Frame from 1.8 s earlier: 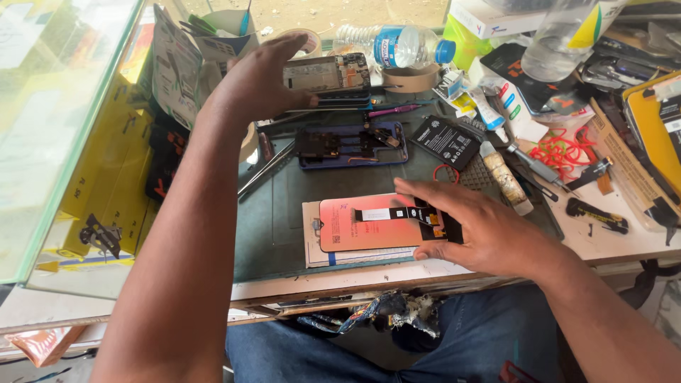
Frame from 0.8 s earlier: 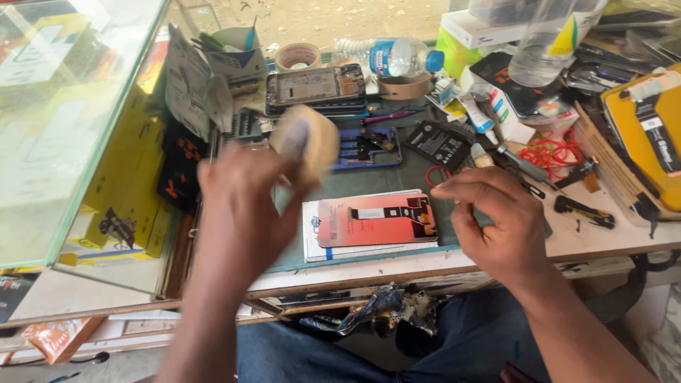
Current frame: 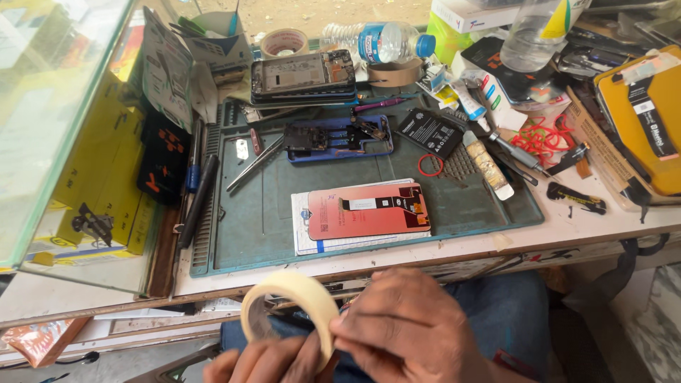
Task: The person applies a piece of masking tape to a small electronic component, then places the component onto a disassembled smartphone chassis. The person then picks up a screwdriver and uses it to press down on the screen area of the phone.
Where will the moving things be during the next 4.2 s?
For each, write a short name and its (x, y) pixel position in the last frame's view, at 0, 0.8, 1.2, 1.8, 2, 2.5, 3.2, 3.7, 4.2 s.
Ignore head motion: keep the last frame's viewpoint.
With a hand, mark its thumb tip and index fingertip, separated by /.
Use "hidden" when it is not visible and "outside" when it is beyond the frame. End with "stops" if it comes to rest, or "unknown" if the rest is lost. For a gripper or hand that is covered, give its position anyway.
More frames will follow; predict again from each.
roll of cream masking tape: (289, 317) (322, 331) (326, 345) (350, 363) (354, 366) (361, 376) (363, 359) (364, 367) (372, 374)
short strip of masking tape: hidden hidden hidden (357, 350) (361, 349) (356, 362) (365, 358) (371, 355) (385, 368)
left hand: (320, 342)/(319, 332) (354, 377)/(339, 338) outside/(336, 314) (348, 357)/(341, 352) (349, 351)/(343, 349) (357, 371)/(351, 361) (360, 356)/(354, 356) (358, 349)/(353, 345) (360, 340)/(355, 340)
right hand: (337, 341)/(341, 323) (365, 349)/(367, 332) (370, 354)/(379, 338) (373, 360)/(361, 325) (367, 362)/(369, 345) (371, 368)/(371, 352) (367, 364)/(373, 351) (377, 367)/(379, 354) (386, 378)/(394, 367)

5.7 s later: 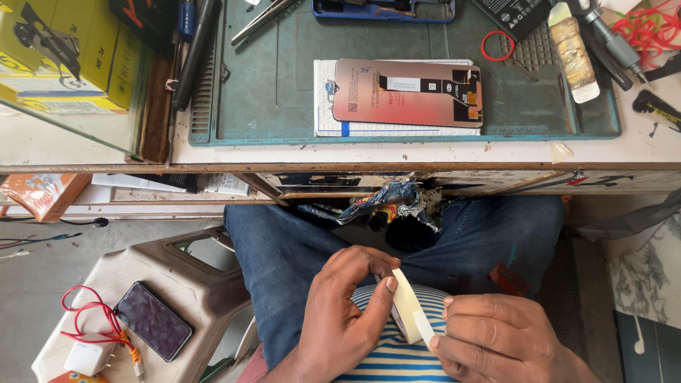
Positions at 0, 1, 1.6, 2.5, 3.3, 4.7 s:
roll of cream masking tape: (404, 306) (401, 304) (419, 300) (416, 307) (258, 87) (222, 74)
short strip of masking tape: (425, 329) (429, 335) (449, 298) (500, 279) (490, 270) (475, 306)
left hand: (391, 281)/(385, 283) (391, 277)/(388, 257) (434, 335)/(410, 227) (419, 339)/(412, 227) (277, 109)/outside (466, 318)/(458, 315)
right hand: (428, 336)/(433, 342) (435, 351)/(446, 349) (458, 287)/(461, 284) (517, 273)/(511, 266) (482, 275)/(499, 267) (535, 342)/(524, 258)

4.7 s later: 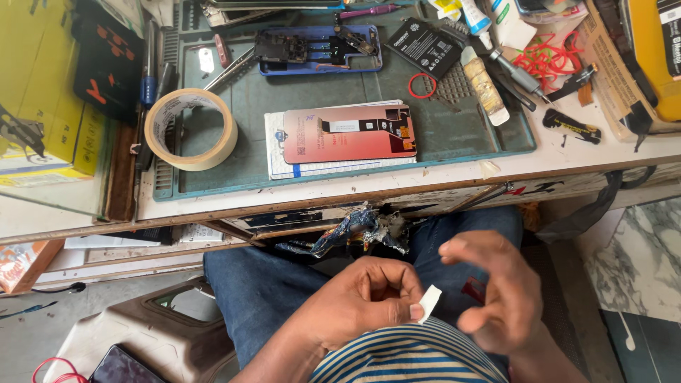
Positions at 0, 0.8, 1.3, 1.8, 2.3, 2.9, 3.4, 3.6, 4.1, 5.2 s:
short strip of masking tape: (429, 302) (443, 276) (445, 266) (435, 280) (456, 260) (450, 254) (452, 251) (453, 254) (453, 251) (422, 288)
left hand: (422, 314)/(416, 313) (437, 293)/(423, 294) (439, 287)/(430, 291) (432, 285)/(425, 292) (435, 296)/(427, 294) (434, 275)/(425, 271) (430, 268)/(427, 269) (428, 265)/(427, 266) (428, 268)/(429, 264) (414, 288)/(413, 277)
right hand: (471, 321)/(460, 252) (455, 282)/(451, 272) (452, 268)/(460, 257) (437, 284)/(451, 271) (468, 265)/(469, 256) (460, 260)/(459, 248) (465, 255)/(463, 245) (473, 258)/(466, 246) (469, 255)/(463, 246) (426, 292)/(430, 285)

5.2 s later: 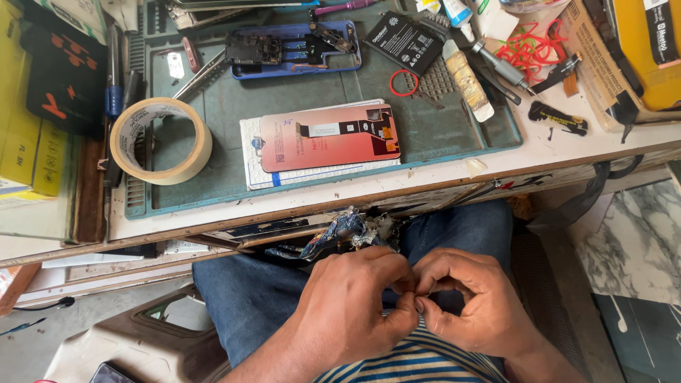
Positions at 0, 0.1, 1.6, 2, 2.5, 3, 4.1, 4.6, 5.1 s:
short strip of masking tape: (416, 301) (416, 301) (423, 294) (419, 289) (408, 299) (411, 284) (428, 255) (416, 279) (416, 273)
left hand: (407, 304)/(406, 292) (407, 307)/(405, 293) (226, 223)/(220, 221) (228, 248)/(226, 230) (401, 308)/(401, 291) (397, 289)/(392, 286) (403, 279)/(400, 262) (400, 269)/(399, 271) (404, 271)/(404, 274)
right hand: (420, 303)/(424, 296) (418, 304)/(422, 297) (423, 299)/(427, 294) (423, 295)/(427, 290) (419, 306)/(424, 296) (422, 317)/(412, 268) (438, 264)/(433, 251) (419, 284)/(424, 274) (423, 277)/(431, 267)

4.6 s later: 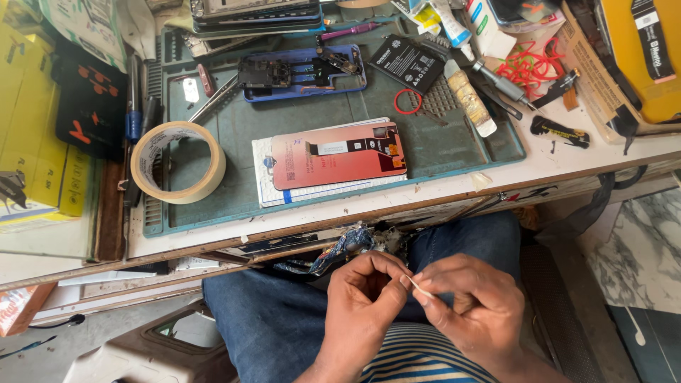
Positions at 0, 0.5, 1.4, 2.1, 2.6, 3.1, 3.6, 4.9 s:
phone screen with flex cable: (338, 155) (338, 155) (338, 155) (365, 148) (362, 138) (352, 284) (365, 300) (370, 308)
short strip of masking tape: (421, 288) (422, 282) (448, 252) (453, 256) (463, 240) (455, 264) (432, 299) (421, 302)
left hand: (406, 278)/(404, 280) (409, 280)/(410, 284) (374, 252)/(364, 237) (369, 182)/(361, 115) (366, 162)/(359, 110) (375, 302)/(358, 246) (386, 307)/(371, 275) (388, 319)/(377, 282)
right hand: (424, 293)/(429, 283) (428, 286)/(436, 276) (462, 256)/(459, 244) (466, 260)/(460, 250) (479, 244)/(473, 231) (473, 263)/(459, 260) (440, 299)/(439, 306) (426, 308)/(427, 306)

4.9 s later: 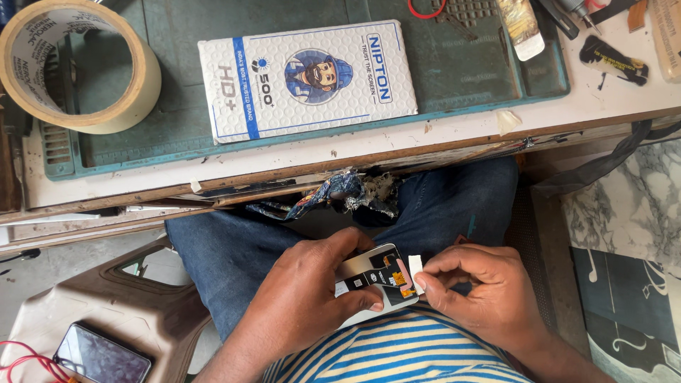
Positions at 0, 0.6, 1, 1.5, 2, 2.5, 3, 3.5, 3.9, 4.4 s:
right hand: (422, 281)/(422, 277) (421, 281)/(421, 274) (418, 280)/(418, 275) (418, 281)/(419, 280) (419, 282)/(422, 284) (422, 283)/(418, 283) (428, 288)/(420, 288) (425, 288)/(419, 292) (423, 292)/(418, 293) (424, 285)/(417, 287)

